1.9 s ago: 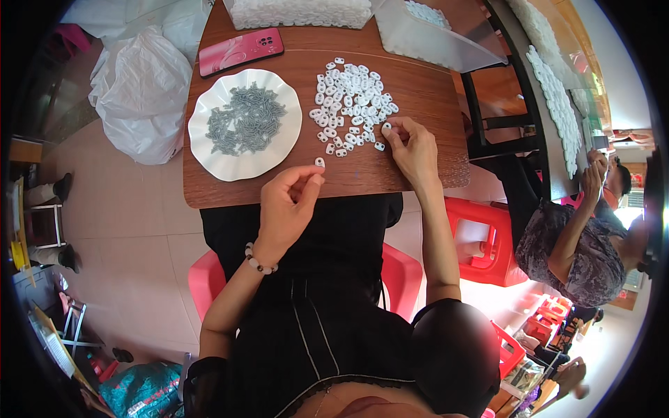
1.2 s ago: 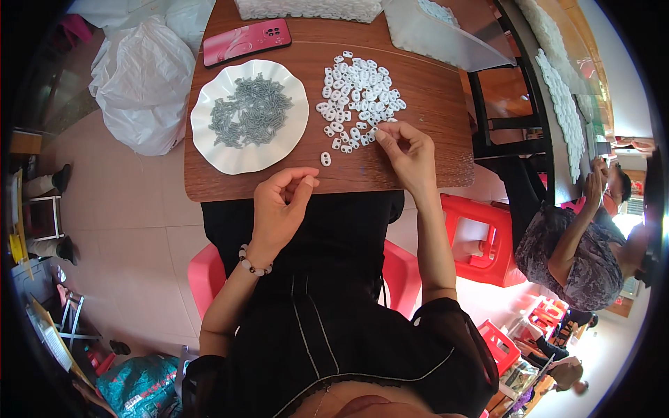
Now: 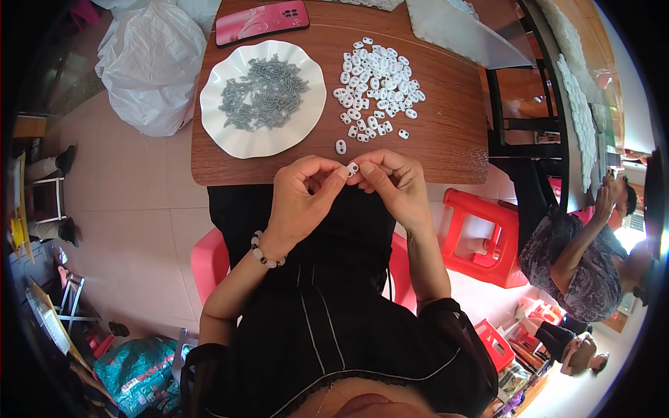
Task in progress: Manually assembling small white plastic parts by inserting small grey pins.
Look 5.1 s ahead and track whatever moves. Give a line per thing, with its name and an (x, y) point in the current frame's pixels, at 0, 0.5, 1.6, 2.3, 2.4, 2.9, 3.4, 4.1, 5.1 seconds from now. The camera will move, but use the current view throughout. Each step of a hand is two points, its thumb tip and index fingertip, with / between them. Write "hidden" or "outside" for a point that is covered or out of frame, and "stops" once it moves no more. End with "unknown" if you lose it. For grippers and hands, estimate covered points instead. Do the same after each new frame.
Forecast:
small grey pin: hidden hidden hidden (262, 99) (259, 101) (269, 99) hidden hidden (286, 130)
left hand: (343, 173)/(343, 172) (343, 172)/(339, 176) (260, 113)/(257, 111) (253, 91)/(258, 92) (253, 91)/(258, 92) (263, 91)/(266, 92) (261, 98)/(262, 93) (314, 141)/(313, 142) (279, 117)/(289, 132)
right hand: (364, 164)/(355, 165) (352, 180)/(352, 174) (367, 162)/(367, 161) (276, 108)/(276, 106) (270, 108)/(271, 108) (275, 105)/(279, 109) (289, 90)/(284, 101) (329, 144)/(325, 153) (303, 131)/(304, 121)

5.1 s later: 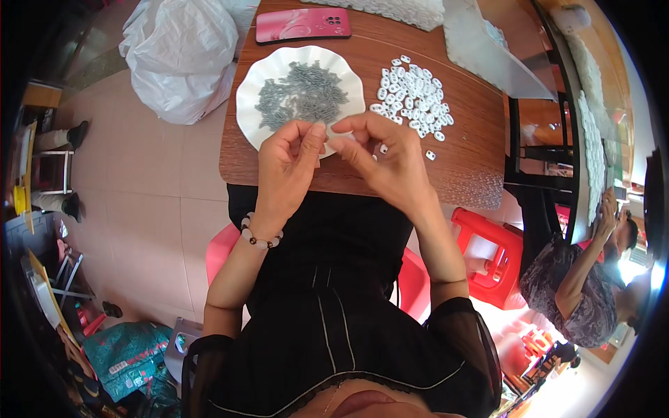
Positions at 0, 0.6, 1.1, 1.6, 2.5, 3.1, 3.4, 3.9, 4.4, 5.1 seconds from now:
small white two-hole plastic insert: hidden hidden hidden (377, 201) (370, 203) (369, 201) (373, 194) (373, 199) (379, 193) (405, 198)
small grey pin: (326, 140) hidden hidden hidden (365, 204) (366, 203) (366, 195) hidden hidden (397, 198)
left hand: (322, 127)/(328, 142) (346, 191)/(353, 197) (363, 200)/(364, 200) (365, 204)/(366, 203) (362, 205)/(361, 206) (361, 200)/(363, 203) (353, 191)/(361, 196) (363, 199)/(364, 198) (370, 197)/(372, 193) (372, 169)/(376, 163)
right hand: (343, 144)/(344, 133) (368, 199)/(368, 193) (392, 194)/(387, 193) (383, 203)/(380, 196) (377, 207)/(377, 199) (375, 204)/(374, 197) (378, 199)/(377, 191) (377, 201)/(375, 195) (384, 196)/(381, 191) (410, 201)/(407, 193)

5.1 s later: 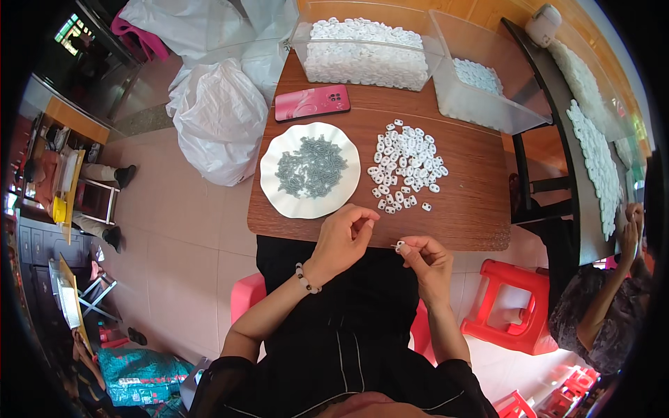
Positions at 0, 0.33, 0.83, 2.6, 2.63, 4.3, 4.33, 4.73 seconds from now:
small white two-hole plastic insert: (400, 247) (404, 248) (406, 248) (394, 257) (394, 258) (390, 255) stops
white oval plastic shell: (370, 215) (370, 214) (371, 213) (377, 246) stops
left hand: (371, 223)/(374, 218) (377, 216)/(378, 207) (374, 217)/(376, 203) (367, 246)/(375, 238) (367, 246)/(376, 239) (373, 247)/(378, 244) stops
right hand: (404, 248)/(403, 242) (408, 250)/(406, 244) (409, 250)/(407, 245) (400, 256)/(398, 256) (399, 256)/(398, 257) unknown

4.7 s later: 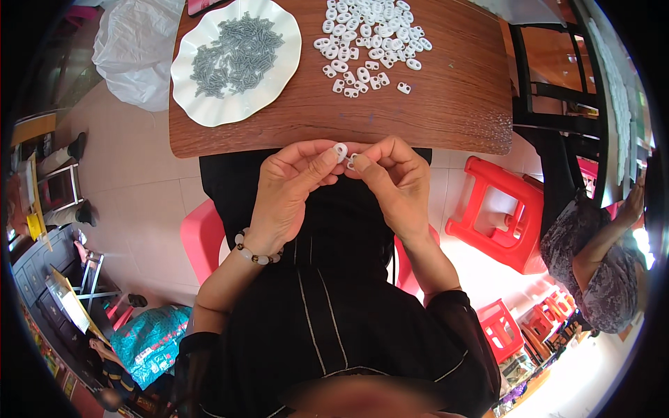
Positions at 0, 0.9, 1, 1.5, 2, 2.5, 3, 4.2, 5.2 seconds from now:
small white two-hole plastic insert: (352, 161) (348, 166) (354, 174) (355, 185) (355, 188) (354, 191) (354, 195) hidden hidden
white oval plastic shell: (340, 152) (344, 159) (347, 166) (348, 177) (351, 180) (349, 183) (350, 190) (351, 172) (339, 159)
left hand: (330, 151)/(338, 147) (332, 164)/(341, 154) (333, 172)/(343, 158) (333, 182)/(345, 173) (333, 184)/(347, 186) (336, 186)/(349, 186) (337, 193)/(349, 190) (334, 175)/(351, 173) (320, 156)/(339, 161)
right hand: (361, 160)/(361, 162) (357, 168)/(354, 158) (359, 173)/(347, 146) (359, 191)/(329, 156) (362, 192)/(331, 168) (355, 199)/(325, 166) (356, 199)/(327, 176) (360, 178)/(327, 154) (351, 166)/(325, 141)

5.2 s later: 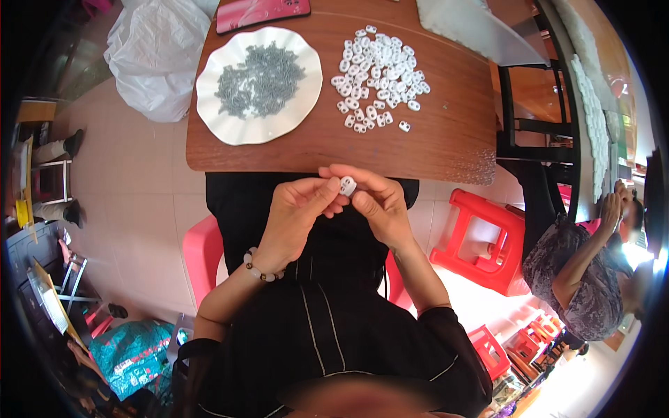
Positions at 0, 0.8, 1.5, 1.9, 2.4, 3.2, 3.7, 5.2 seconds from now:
left hand: (332, 183)/(346, 188) (315, 191)/(328, 193) unknown
right hand: (358, 192)/(335, 170) (488, 5)/outside (414, 113)/(420, 104) (407, 125)/(414, 114) (403, 132)/(406, 126) (388, 154)/(386, 151) (375, 159)/(376, 154) (346, 188)/(344, 184)

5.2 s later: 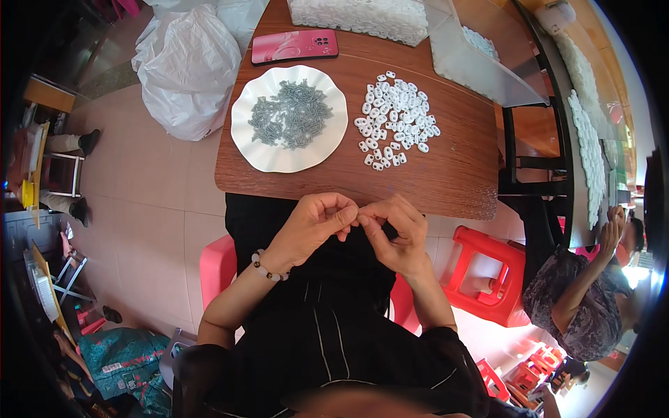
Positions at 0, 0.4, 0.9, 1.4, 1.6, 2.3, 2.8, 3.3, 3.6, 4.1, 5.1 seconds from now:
left hand: (355, 208)/(359, 217) (355, 207)/(360, 214) (352, 202)/(363, 209) (354, 204)/(365, 210) (356, 210)/(365, 215) (360, 206)/(361, 204) (361, 201)/(363, 197) (361, 205)/(364, 203) (365, 211)/(367, 210) (361, 210)/(363, 210) (354, 215)/(351, 216)
right hand: (366, 219)/(365, 214) (367, 215)/(369, 210) (371, 212)/(377, 207) (368, 218)/(376, 212) (366, 222)/(373, 218) (369, 213)/(371, 207) (370, 212)/(376, 201) (384, 207)/(381, 201) (374, 211)/(375, 203) (371, 213)/(369, 209) (375, 219)/(374, 219)

